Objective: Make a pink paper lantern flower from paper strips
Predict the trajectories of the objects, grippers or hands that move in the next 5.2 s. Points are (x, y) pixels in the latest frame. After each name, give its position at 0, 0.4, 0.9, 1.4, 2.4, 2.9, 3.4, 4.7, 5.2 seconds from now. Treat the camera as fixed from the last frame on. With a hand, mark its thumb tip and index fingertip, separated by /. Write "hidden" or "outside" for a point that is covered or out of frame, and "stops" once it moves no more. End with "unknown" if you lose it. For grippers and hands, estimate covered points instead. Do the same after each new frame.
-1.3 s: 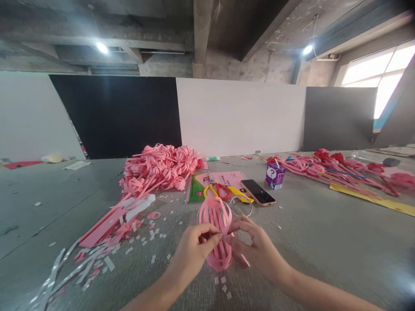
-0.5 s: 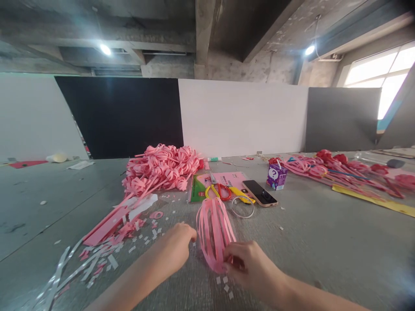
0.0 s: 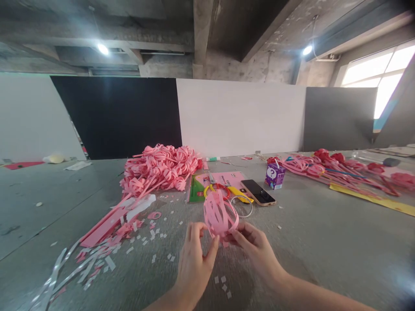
left hand: (214, 237)/(210, 234) (217, 240)/(211, 228) (221, 240)/(218, 246) (221, 241)/(219, 249) (219, 242)/(219, 244) (218, 241)/(219, 242) (217, 242)/(213, 234) (221, 245)/(226, 239) (222, 244)/(228, 240)
right hand: (232, 228)/(228, 233) (232, 232)/(229, 238) (231, 237)/(226, 240) (231, 234)/(229, 241) (226, 243)/(224, 249) (227, 240)/(225, 249) (240, 239)/(244, 244) (232, 239)/(225, 229) (229, 239)/(223, 232)

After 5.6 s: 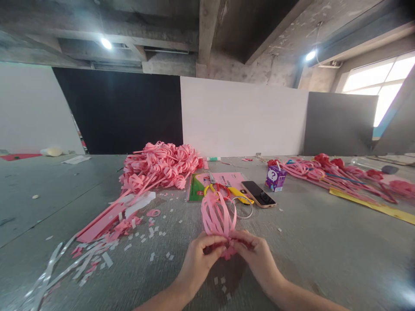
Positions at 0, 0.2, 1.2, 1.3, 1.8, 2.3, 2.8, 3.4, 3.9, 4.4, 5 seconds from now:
left hand: (225, 246)/(230, 242) (225, 248)/(232, 245) (219, 245)/(212, 241) (218, 243)/(209, 242) (216, 239)/(208, 241) (214, 234)/(209, 240) (217, 237)/(216, 238) (213, 237)/(217, 237) (215, 238)/(221, 238) (215, 245)/(223, 241) (218, 246)/(225, 247)
right hand: (230, 241)/(226, 236) (230, 240)/(229, 239) (228, 248)/(229, 241) (234, 240)/(232, 234) (239, 248)/(235, 256) (234, 242)/(229, 246) (228, 256)/(219, 256) (227, 251)/(215, 247) (228, 248)/(224, 251) (231, 242)/(229, 245) (228, 246)/(226, 248)

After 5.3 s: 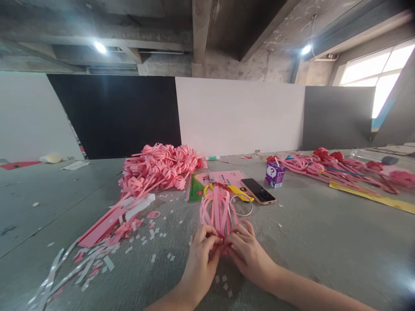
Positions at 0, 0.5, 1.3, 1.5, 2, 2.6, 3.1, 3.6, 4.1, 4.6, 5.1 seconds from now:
pink paper strip lantern: (218, 215) (219, 216) (216, 216) (217, 216) (217, 217) (216, 217) (215, 217) (215, 217) (215, 217) (213, 220) (213, 222)
left hand: (218, 246)/(225, 249) (215, 245)/(219, 247) (219, 249)/(226, 251) (219, 248)/(226, 252) (219, 247)/(227, 254) (219, 249)/(226, 253) (221, 247)/(225, 246) (220, 248)/(224, 250) (220, 246)/(226, 249) (227, 263)/(223, 280) (221, 267)/(239, 256)
right hand: (230, 246)/(227, 251) (232, 245)/(228, 250) (230, 245)/(226, 252) (230, 245)/(226, 253) (230, 245)/(227, 252) (233, 249)/(227, 253) (232, 240)/(229, 247) (230, 246)/(225, 253) (231, 245)/(227, 251) (238, 234)/(230, 236) (246, 231)/(238, 231)

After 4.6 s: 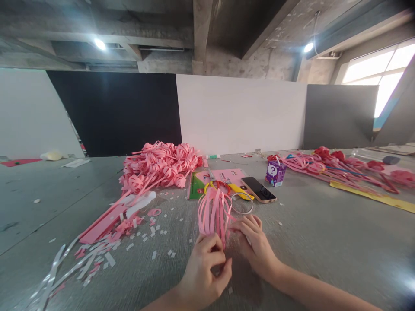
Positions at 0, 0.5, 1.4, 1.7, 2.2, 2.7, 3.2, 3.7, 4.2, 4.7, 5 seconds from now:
left hand: (227, 260)/(223, 276) (222, 264)/(240, 253) (219, 247)/(225, 250) (216, 238)/(220, 246) (211, 247)/(211, 224) (216, 240)/(215, 226) (218, 243)/(219, 232) (215, 247)/(219, 235) (212, 247)/(219, 236) (212, 244)/(216, 232) (214, 246)/(217, 244)
right hand: (239, 231)/(230, 234) (246, 228)/(239, 228) (242, 242)/(236, 236) (230, 238)/(227, 236) (234, 225)/(231, 229) (233, 233)/(234, 237) (229, 237)/(222, 231) (227, 243)/(217, 235) (225, 246)/(216, 242) (228, 247)/(223, 235) (229, 243)/(225, 228)

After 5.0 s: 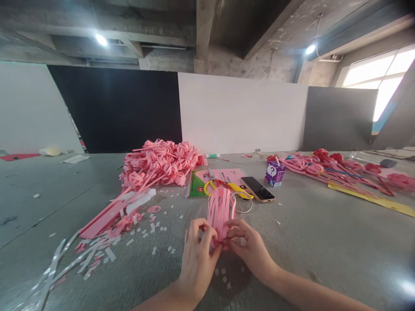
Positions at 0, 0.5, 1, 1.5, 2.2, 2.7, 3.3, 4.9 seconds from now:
pink paper strip lantern: (220, 216) (219, 214) (219, 211) (220, 211) (218, 216) (216, 218) (217, 219) (172, 199)
left hand: (214, 242)/(216, 240) (212, 239)/(217, 244) (216, 240)/(220, 244) (210, 229)/(214, 230) (220, 242)/(225, 244) (216, 244)/(221, 244) (205, 208)/(210, 197) (171, 176)/(169, 177)
right hand: (228, 240)/(224, 226) (228, 231)/(229, 220) (227, 233)/(228, 222) (227, 237)/(230, 228) (226, 239)/(225, 235) (222, 243)/(221, 229) (252, 208)/(243, 209) (244, 211)/(241, 212)

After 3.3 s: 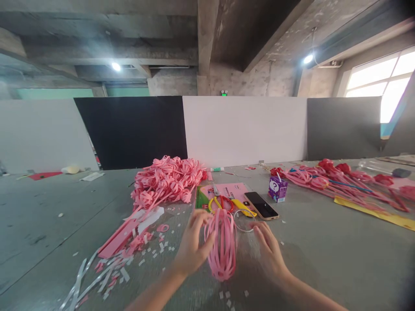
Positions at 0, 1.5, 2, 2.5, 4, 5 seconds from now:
pink paper strip lantern: (221, 244) (187, 214) stops
thin white tape roll: (244, 221) (244, 221) (244, 221) (244, 221) (231, 238) (234, 240)
small pink paper ring: (163, 228) (163, 228) hidden hidden (211, 220) (215, 224)
left hand: (211, 232)/(215, 221) (180, 196)/(178, 196) (174, 217)/(174, 214) (173, 219)/(173, 216) (224, 247)/(210, 219) (225, 247)/(216, 224)
right hand: (255, 230)/(247, 230) (248, 232)/(245, 232) (249, 234)/(246, 233) (249, 234)/(246, 233) (240, 257)/(234, 260) (238, 258)/(232, 259)

